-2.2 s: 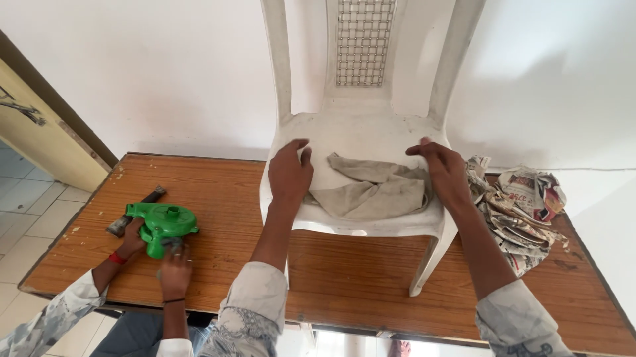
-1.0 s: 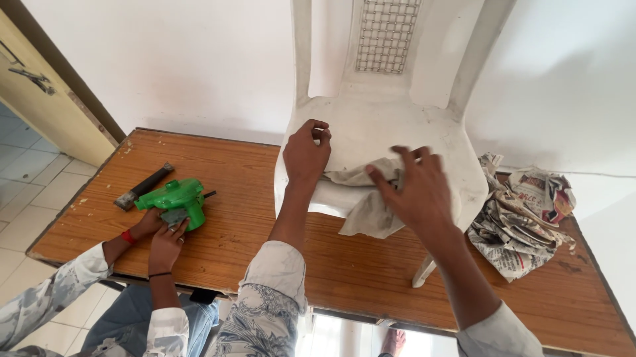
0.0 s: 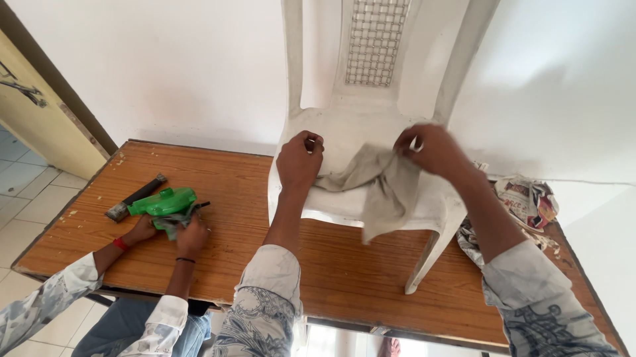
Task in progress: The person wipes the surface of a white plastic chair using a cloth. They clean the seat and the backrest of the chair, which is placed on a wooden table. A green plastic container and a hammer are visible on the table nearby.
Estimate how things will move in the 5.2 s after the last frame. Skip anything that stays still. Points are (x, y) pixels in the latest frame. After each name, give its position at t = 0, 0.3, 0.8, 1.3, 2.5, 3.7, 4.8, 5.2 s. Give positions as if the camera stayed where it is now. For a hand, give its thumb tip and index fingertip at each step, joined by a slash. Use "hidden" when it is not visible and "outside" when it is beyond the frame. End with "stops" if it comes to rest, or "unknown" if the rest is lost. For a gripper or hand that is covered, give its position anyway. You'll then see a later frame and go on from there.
grey-beige cleaning cloth: (382, 184) (414, 70) (374, 157) (376, 198) (365, 209) (428, 145) (352, 131) (348, 160)
right hand: (402, 152)/(397, 147) (461, 67)/(462, 59) (382, 131)/(378, 120) (354, 204)/(351, 176) (339, 216)/(340, 186) (405, 140)/(411, 123) (334, 135)/(336, 118) (329, 164)/(325, 143)

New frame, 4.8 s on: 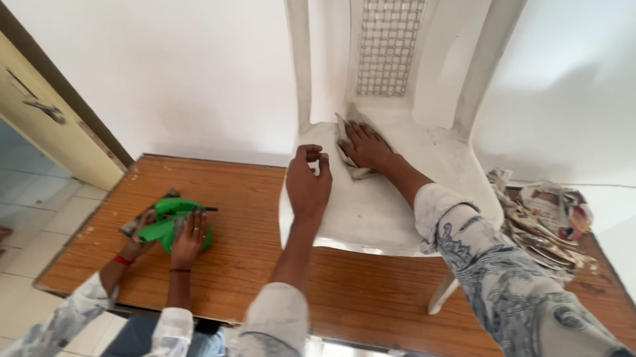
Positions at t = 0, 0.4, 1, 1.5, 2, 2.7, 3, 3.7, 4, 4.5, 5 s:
grey-beige cleaning cloth: (360, 145) (355, 178) (468, 194) (447, 189) (410, 227) (386, 177) (410, 234) (419, 205) (457, 165) (447, 171) (432, 167)
left hand: (328, 156)/(323, 151) (318, 169)/(321, 151) (330, 168)/(330, 164) (331, 170)/(331, 166) (324, 166)/(327, 160) (327, 167)/(326, 158) (344, 171)/(327, 163) (353, 180)/(332, 167) stops
right hand: (341, 149)/(343, 131) (335, 181)/(331, 159) (449, 189)/(457, 167) (425, 182)/(437, 161) (386, 218)/(388, 190) (362, 191)/(363, 167) (387, 226)/(381, 194) (397, 212)/(392, 184) (435, 167)/(441, 145) (424, 177)/(420, 154) (408, 175)/(407, 151)

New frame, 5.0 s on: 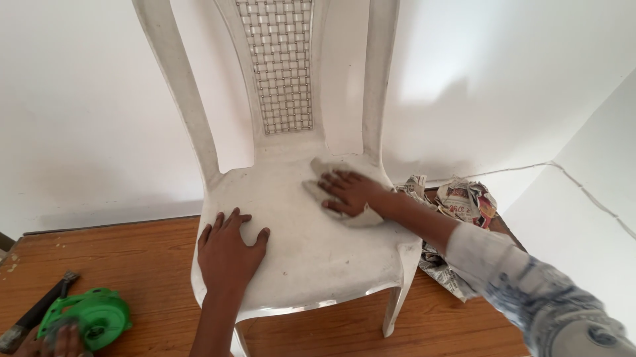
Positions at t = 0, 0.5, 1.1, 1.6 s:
grey-beige cleaning cloth: (345, 193) (355, 170) (357, 176) (349, 212)
right hand: (324, 206)/(320, 180) (335, 176)/(336, 152) (336, 184)/(337, 158) (322, 224)/(320, 196)

